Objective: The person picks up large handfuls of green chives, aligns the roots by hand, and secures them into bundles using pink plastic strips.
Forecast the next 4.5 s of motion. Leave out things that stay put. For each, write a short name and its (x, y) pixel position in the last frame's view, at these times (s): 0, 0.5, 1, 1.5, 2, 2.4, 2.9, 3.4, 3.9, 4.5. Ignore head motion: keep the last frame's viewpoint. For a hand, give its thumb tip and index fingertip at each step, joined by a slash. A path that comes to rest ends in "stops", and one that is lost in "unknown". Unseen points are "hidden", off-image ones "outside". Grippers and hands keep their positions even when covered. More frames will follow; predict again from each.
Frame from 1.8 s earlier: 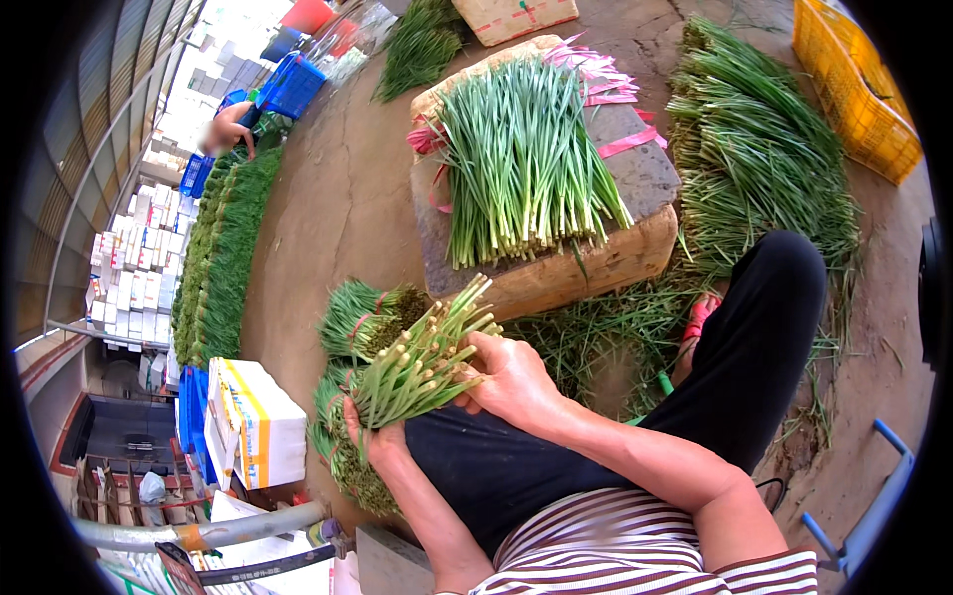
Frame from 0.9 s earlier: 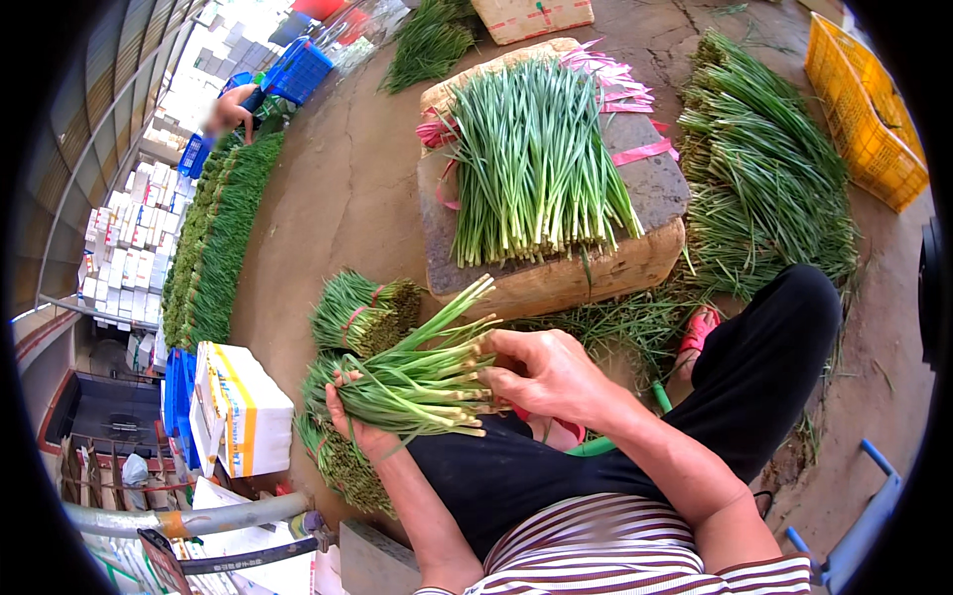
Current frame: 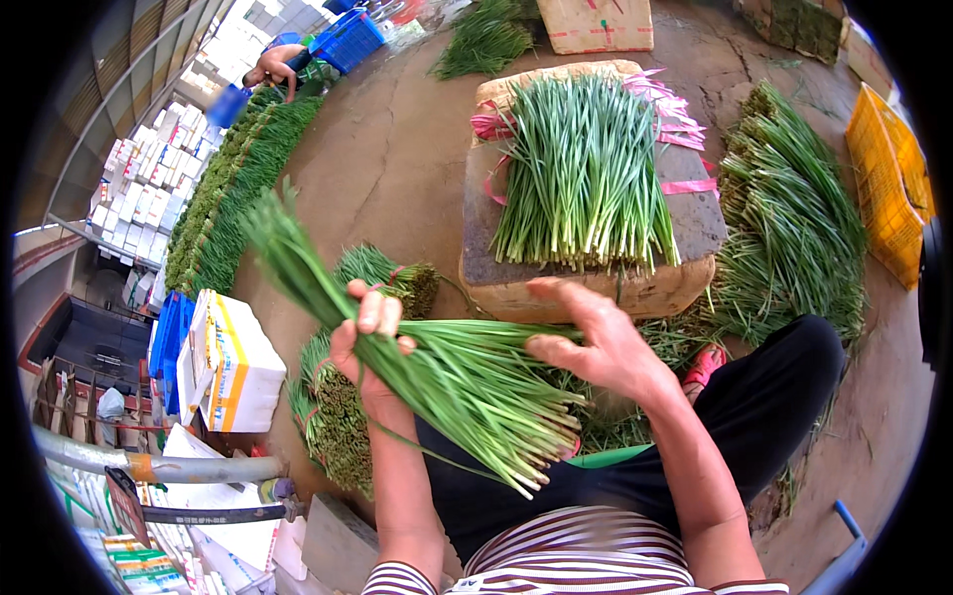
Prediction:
bunch of green chives: (410, 357) (565, 262) (704, 244) (665, 225) (534, 156) (479, 202) (455, 288) (427, 320) (429, 333) (435, 334)
left hand: (345, 326)/(357, 285) (563, 192)/(543, 172) (680, 262)/(585, 148) (601, 401)/(603, 362) (549, 349)/(516, 298) (513, 363)/(498, 318) (507, 424)/(511, 392) (490, 432)/(488, 402) (479, 439)/(484, 402) (468, 442)/(478, 403)
right hand: (536, 345)/(538, 289) (575, 318)/(539, 297) (704, 283)/(642, 246) (623, 287)/(606, 277) (528, 319)/(537, 258) (492, 312)/(487, 277) (477, 361)/(474, 354) (482, 357)/(488, 352) (479, 360)/(490, 359) (478, 360)/(488, 350)

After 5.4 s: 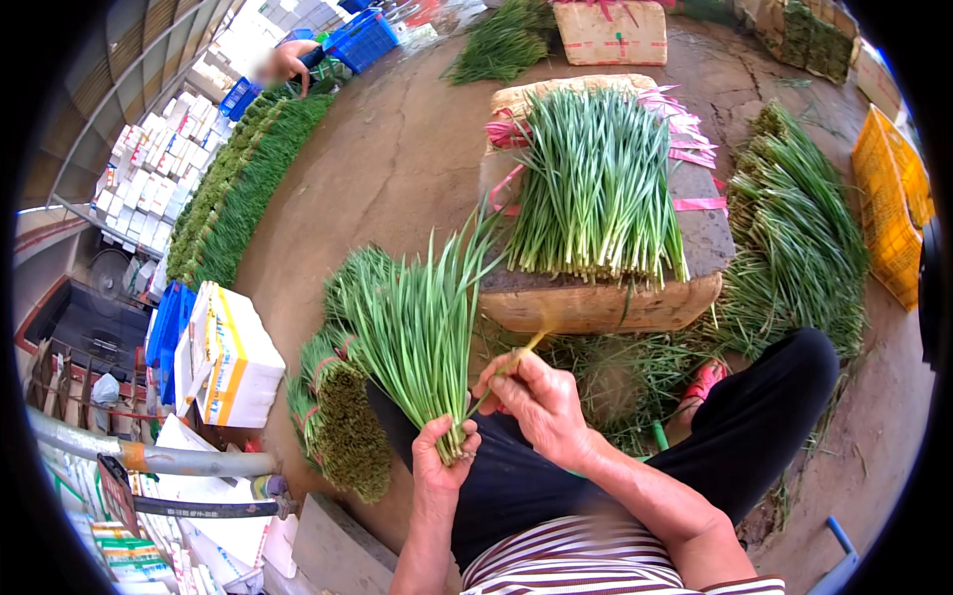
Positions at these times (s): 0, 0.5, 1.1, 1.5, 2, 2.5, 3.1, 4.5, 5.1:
bunch of green chives: (421, 345) (422, 341) (353, 322) (435, 409) (440, 415) (444, 421) (455, 416) (425, 393) (444, 384)
left hand: (443, 419)/(453, 399) (443, 417)/(457, 393) (380, 470)/(393, 436) (399, 549)/(406, 506) (405, 542)/(411, 511) (406, 543)/(405, 521) (410, 539)/(408, 518) (364, 491)/(348, 464) (376, 483)/(359, 461)
right hand: (496, 377)/(491, 378) (503, 405)/(496, 410) (576, 396)/(581, 395) (628, 340)/(634, 338) (535, 362)/(535, 350) (485, 293)/(481, 284) (494, 264)/(487, 262) (602, 340)/(610, 334) (594, 348)/(592, 337)

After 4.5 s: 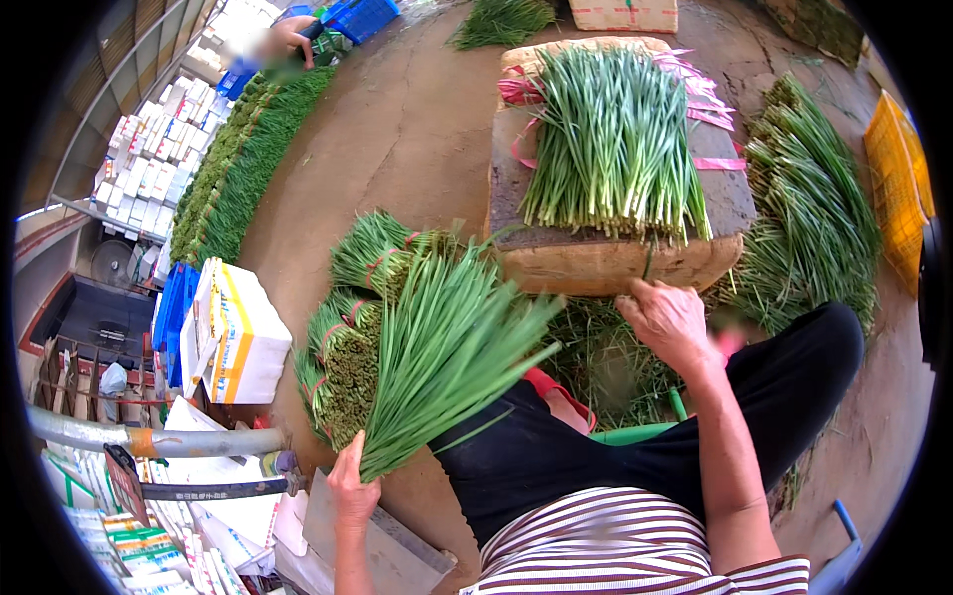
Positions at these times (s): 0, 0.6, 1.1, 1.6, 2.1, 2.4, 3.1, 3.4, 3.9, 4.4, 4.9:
bunch of green chives: (439, 357) (458, 347) (458, 351) (451, 347) (454, 349) (459, 347) (462, 350) (481, 392) (481, 382) stops
left hand: (376, 463)/(360, 434) (388, 454)/(370, 431) (387, 453)/(372, 426) (385, 453)/(373, 427) (390, 453)/(372, 426) (390, 452)/(373, 425) (389, 452)/(374, 430) (386, 468)/(373, 453) stops
right hand: (626, 298)/(633, 293) (618, 306)/(617, 294) (568, 307)/(563, 302) (535, 294)/(535, 295) (606, 325)/(603, 308) (595, 335)/(589, 340) (570, 314)/(572, 316) (618, 308)/(616, 299) (588, 266)/(585, 257) (547, 282)/(538, 267) (546, 285)/(546, 275)

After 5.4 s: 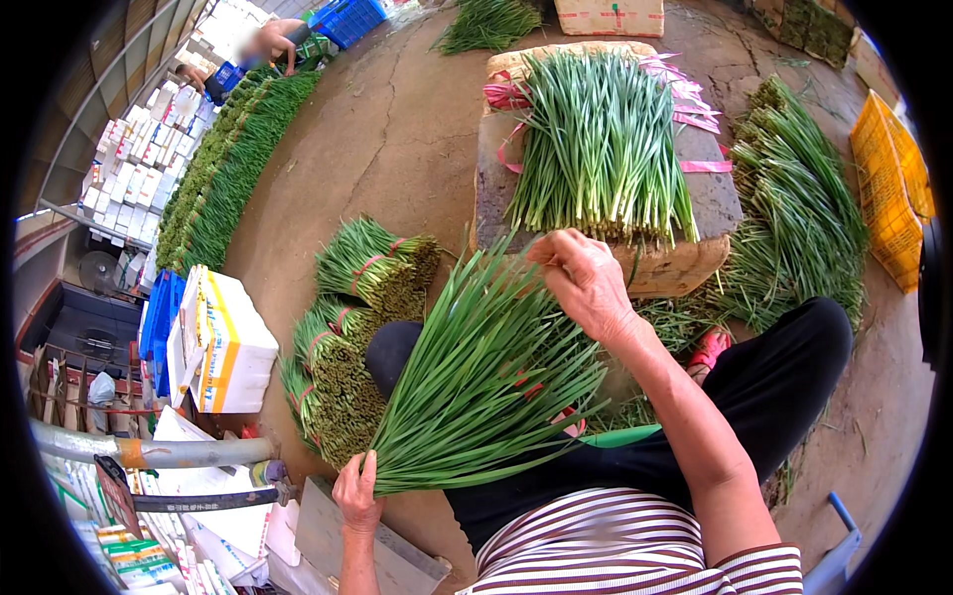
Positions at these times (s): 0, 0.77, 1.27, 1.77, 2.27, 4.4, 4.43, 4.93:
bunch of green chives: (472, 384) (423, 356) (381, 357) (390, 356) (400, 359) (783, 38) (776, 51) (619, 39)
left hand: (379, 472)/(370, 454) (385, 488)/(374, 468) (394, 497)/(394, 476) (401, 502)/(398, 482) (403, 501)/(401, 485) (744, 196)/(719, 138) (745, 192)/(721, 141) (616, 74)/(605, 93)
right hand: (544, 265)/(543, 261) (590, 260)/(577, 252) (581, 296)/(572, 285) (453, 279)/(450, 282) (500, 270)/(502, 270) (744, 120)/(749, 94) (740, 126)/(746, 101) outside/(610, 7)

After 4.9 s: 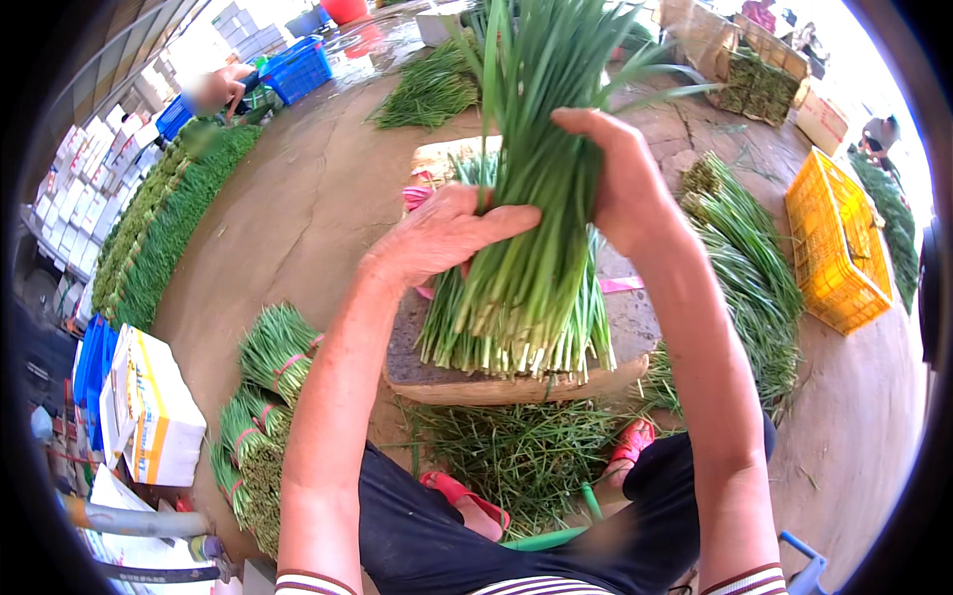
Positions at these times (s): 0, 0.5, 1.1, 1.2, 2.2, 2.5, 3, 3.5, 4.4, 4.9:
bunch of green chives: (543, 178) (496, 269) (505, 258) stops
single green chive leaf: hidden hidden hidden hidden hidden hidden hidden hidden (369, 471) (404, 483)
left hand: (535, 221)/(522, 231) (485, 274)/(477, 288) (479, 294)/(470, 290) (479, 292)/(469, 291) (508, 280)/(453, 292) (511, 287)/(460, 293) (509, 289)/(462, 289) (502, 286)/(462, 285) (495, 291)/(458, 268) (502, 301)/(454, 274)
right hand: (560, 118)/(539, 135) (465, 258)/(469, 215) (474, 263)/(467, 250) (477, 277)/(473, 264) (517, 338)/(520, 331) (530, 326)/(531, 320) (526, 335)/(531, 330) (519, 301)/(537, 306) (548, 420)/(553, 416) (583, 319)/(583, 313)

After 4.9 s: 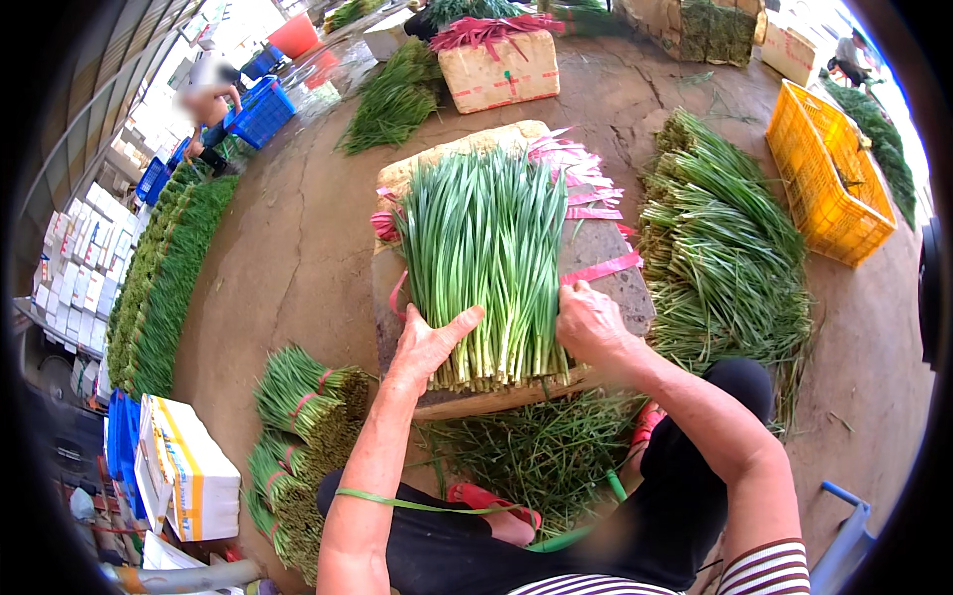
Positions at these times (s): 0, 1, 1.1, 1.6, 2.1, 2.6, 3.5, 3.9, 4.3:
bunch of green chives: hidden hidden hidden (739, 273) (739, 273) (752, 285) (755, 293) (823, 258) (794, 313)
left hand: (478, 313)/(432, 292) (496, 307)/(425, 282) (488, 305)/(414, 280) (604, 465)/(612, 431) (618, 458)/(626, 430) (681, 291)/(667, 296) (691, 288)/(690, 293) (741, 299)/(759, 316) (631, 279)/(742, 301)
right hand: (569, 312)/(569, 306) (575, 315)/(577, 305) (595, 308)/(597, 301) (723, 276)/(718, 259) (684, 283)/(689, 244) (716, 279)/(717, 269) (706, 302)/(707, 278) (848, 225)/(854, 206) (690, 470)/(686, 455)

